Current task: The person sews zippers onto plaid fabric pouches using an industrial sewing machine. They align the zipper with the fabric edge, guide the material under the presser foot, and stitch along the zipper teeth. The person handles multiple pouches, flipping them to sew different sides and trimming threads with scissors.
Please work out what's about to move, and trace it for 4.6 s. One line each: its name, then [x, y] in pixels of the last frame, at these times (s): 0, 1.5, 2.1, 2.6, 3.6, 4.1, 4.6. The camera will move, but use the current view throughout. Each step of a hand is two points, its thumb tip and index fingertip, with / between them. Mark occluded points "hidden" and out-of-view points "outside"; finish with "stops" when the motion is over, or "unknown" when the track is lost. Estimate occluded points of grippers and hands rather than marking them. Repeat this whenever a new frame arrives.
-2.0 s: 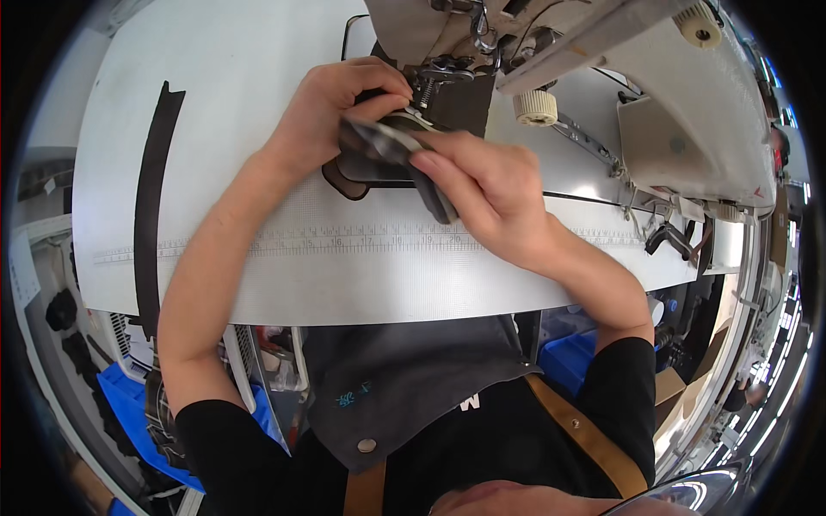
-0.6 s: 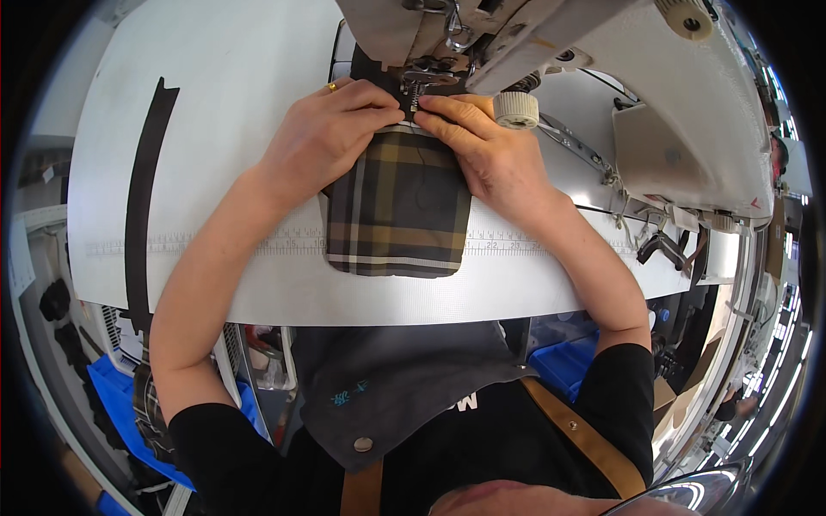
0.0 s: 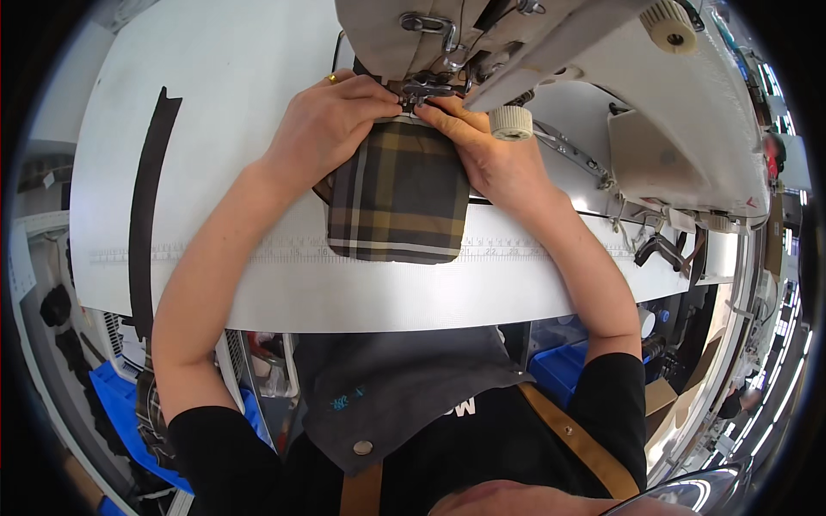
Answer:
plaid pouch panel with zipper and dark lining: [398, 181] [324, 141] [309, 214] [302, 212] [157, 447] [176, 455] [176, 455]
metal thread snips: [568, 148] [586, 150] [449, 190] [548, 157] stops
left hand: [370, 115]/[391, 109] [358, 193]/[352, 192] [347, 319]/[337, 318] [322, 354]/[345, 334] [153, 470]/[140, 457] [202, 352]/[198, 344] [214, 333]/[202, 332]
right hand: [466, 133]/[424, 110] [579, 158]/[594, 144] [454, 205]/[460, 191] [422, 293]/[388, 237] [283, 303]/[238, 270] [316, 283]/[284, 256] [334, 268]/[306, 246]

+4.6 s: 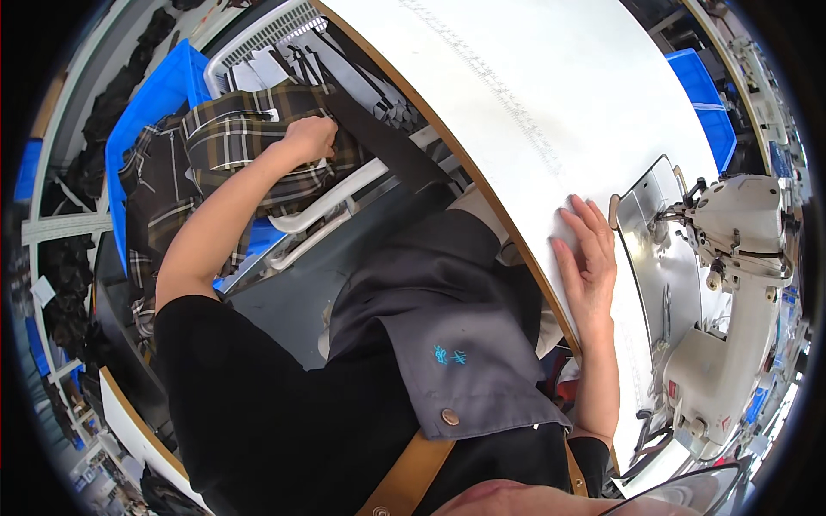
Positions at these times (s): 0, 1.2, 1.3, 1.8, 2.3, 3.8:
plaid fabric panel with slit: [258, 129] [674, 284] [650, 224] [593, 181] [616, 247] [616, 245]
right hand: [558, 243]/[565, 214] [688, 288]/[721, 250] [647, 275]/[689, 247] [585, 252]/[598, 230] [631, 276]/[641, 263] [637, 267]/[648, 231]

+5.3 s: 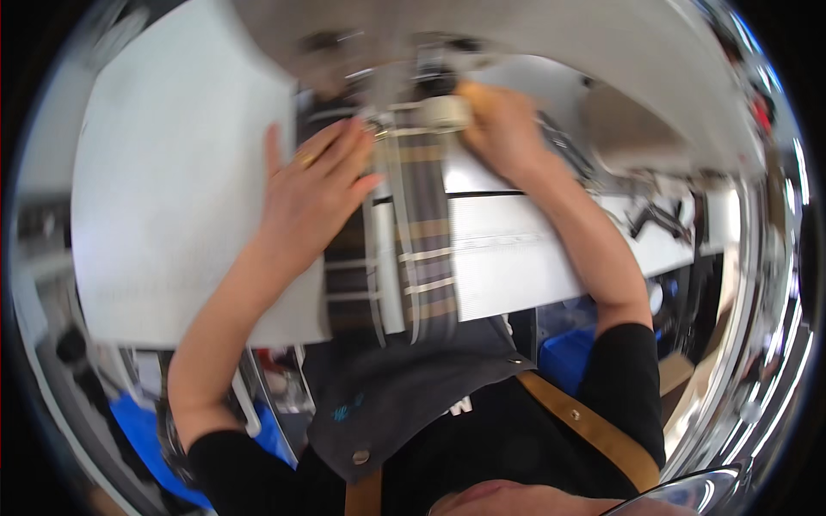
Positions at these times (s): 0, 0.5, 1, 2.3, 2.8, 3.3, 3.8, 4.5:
plaid fabric panel with slit: [385, 206] [375, 203] [474, 208] stops
brown zipper with metal teeth: hidden hidden hidden [499, 256] [507, 265] [517, 278] [533, 329] [434, 261]
bunch of brown zippers: [662, 219] [670, 213] [687, 252] hidden [594, 258] hidden hidden hidden
left hand: [364, 183]/[366, 136] [331, 179]/[332, 138] [633, 273]/[661, 230] [482, 238]/[469, 260] [492, 252]/[474, 271] [502, 266]/[492, 285] [539, 315]/[544, 286] [403, 362]/[404, 361]
right hand: [443, 104]/[443, 103] [683, 211]/[695, 205] [688, 252]/[702, 232] [599, 216]/[599, 211] [606, 246]/[604, 242] [616, 225]/[619, 218] [572, 298]/[597, 257] [463, 143]/[428, 120]

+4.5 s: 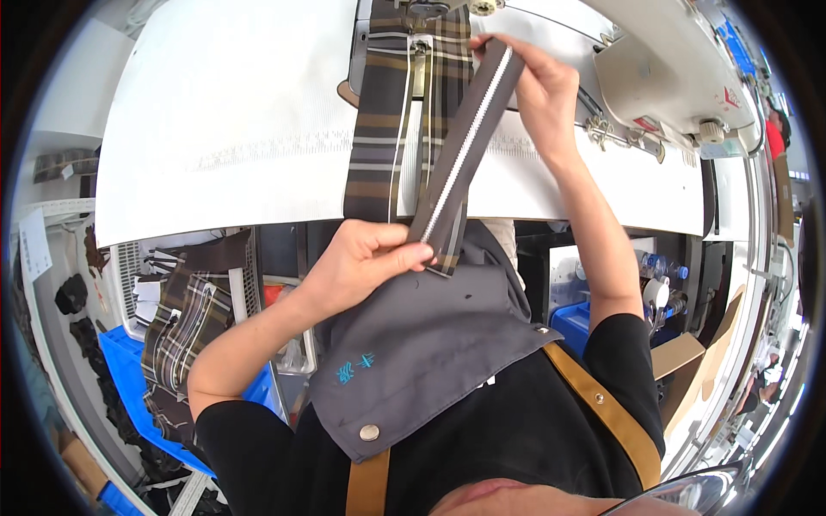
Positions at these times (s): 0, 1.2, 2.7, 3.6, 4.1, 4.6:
plaid fabric panel with slit: [400, 116] [400, 127] [398, 121] [447, 114] [457, 109] [453, 97]
dark lining strip: [219, 252] [219, 252] [219, 252] [219, 252] [246, 237] [188, 155]
brown zipper with metal teeth: [467, 148] [447, 137] [431, 129] [470, 119] [476, 116] [479, 111]
left hand: [424, 257]/[424, 264] [404, 78]/[408, 58] [390, 82]/[407, 64] [165, 225]/[174, 224] [224, 269]/[225, 247] [176, 168]/[165, 131]
right hand: [497, 61]/[472, 39] [469, 87]/[449, 65] [442, 82]/[429, 67] [462, 66]/[449, 53] [468, 64]/[453, 51] [467, 63]/[455, 49]

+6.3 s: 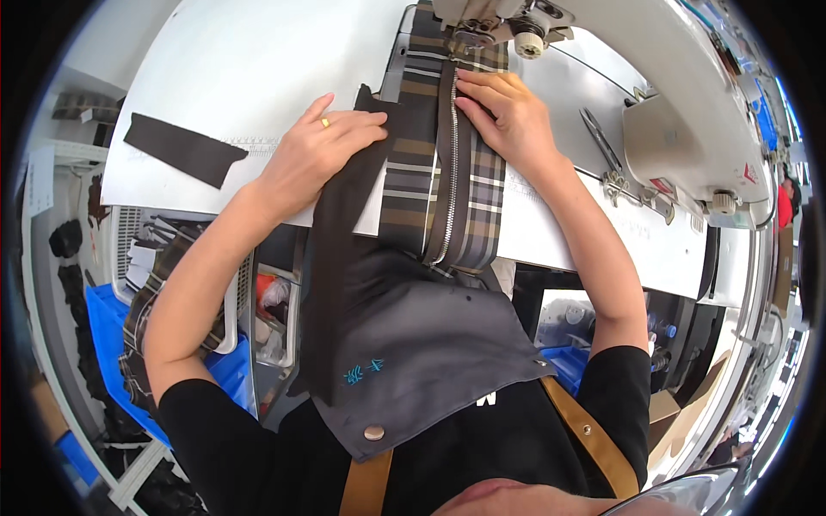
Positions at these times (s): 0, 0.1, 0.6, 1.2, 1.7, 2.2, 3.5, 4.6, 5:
plaid fabric panel with slit: [426, 161] [425, 151] [479, 174] [483, 171] [484, 169] [483, 167] [478, 156] [476, 173] [476, 174]
dark lining strip: [336, 232] [334, 184] [411, 181] [410, 170] [410, 168] [410, 167] [405, 169] stops
left hand: [354, 151]/[386, 125] [331, 94]/[371, 70] [414, 104]/[449, 85] [412, 103]/[443, 84] [413, 100]/[446, 85] [415, 103]/[446, 90] [399, 99]/[453, 80] stops
right hand: [463, 100]/[465, 87] [462, 100]/[463, 86] [464, 111]/[465, 91] [460, 117]/[461, 94] [460, 117]/[462, 93] [461, 118]/[465, 97] [733, 173]/[752, 159] [451, 118]/[467, 85] [451, 117]/[467, 85]

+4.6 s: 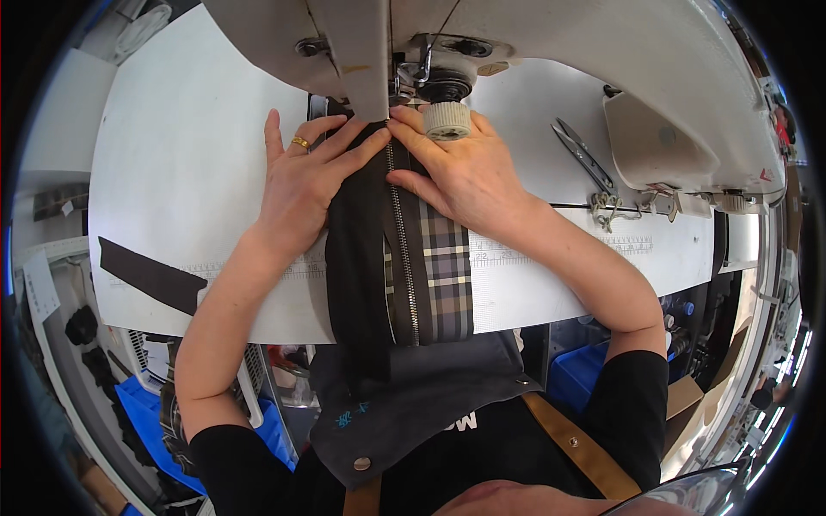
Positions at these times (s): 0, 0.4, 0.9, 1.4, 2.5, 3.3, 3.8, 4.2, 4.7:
plaid fabric panel with slit: [439, 239] [439, 239] [442, 232] [429, 221] [439, 220] [439, 216] [438, 213] [443, 208] [437, 214]
left hand: [339, 166]/[383, 132] [335, 167]/[382, 132] [349, 171]/[389, 129] [328, 172]/[376, 132] [357, 177]/[386, 133] unknown
right hand: [397, 180]/[406, 132] [397, 179]/[406, 133] [426, 192]/[427, 137] [787, 157]/[781, 150] [449, 134]/[398, 107] [463, 101]/[473, 102] [454, 107]/[461, 101] [479, 108]/[491, 110] [502, 110]/[501, 103]

